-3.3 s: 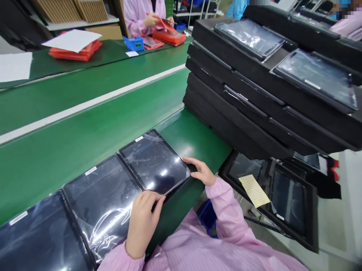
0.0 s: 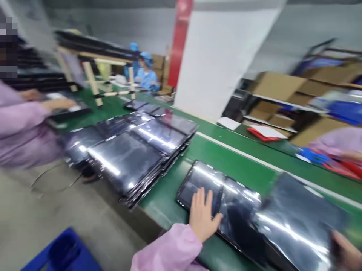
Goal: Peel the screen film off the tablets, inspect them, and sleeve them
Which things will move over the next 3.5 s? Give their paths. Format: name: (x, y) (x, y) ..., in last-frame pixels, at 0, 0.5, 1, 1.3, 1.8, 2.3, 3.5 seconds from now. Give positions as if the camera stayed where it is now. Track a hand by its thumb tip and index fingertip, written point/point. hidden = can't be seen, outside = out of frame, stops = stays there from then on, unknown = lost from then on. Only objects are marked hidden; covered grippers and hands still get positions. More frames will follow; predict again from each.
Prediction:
black tablet with white label: (201, 188) (202, 193) (210, 184) (216, 177) (240, 219) (234, 218) (255, 205)
left hand: (219, 211)/(209, 190) (196, 194)/(183, 183) unknown

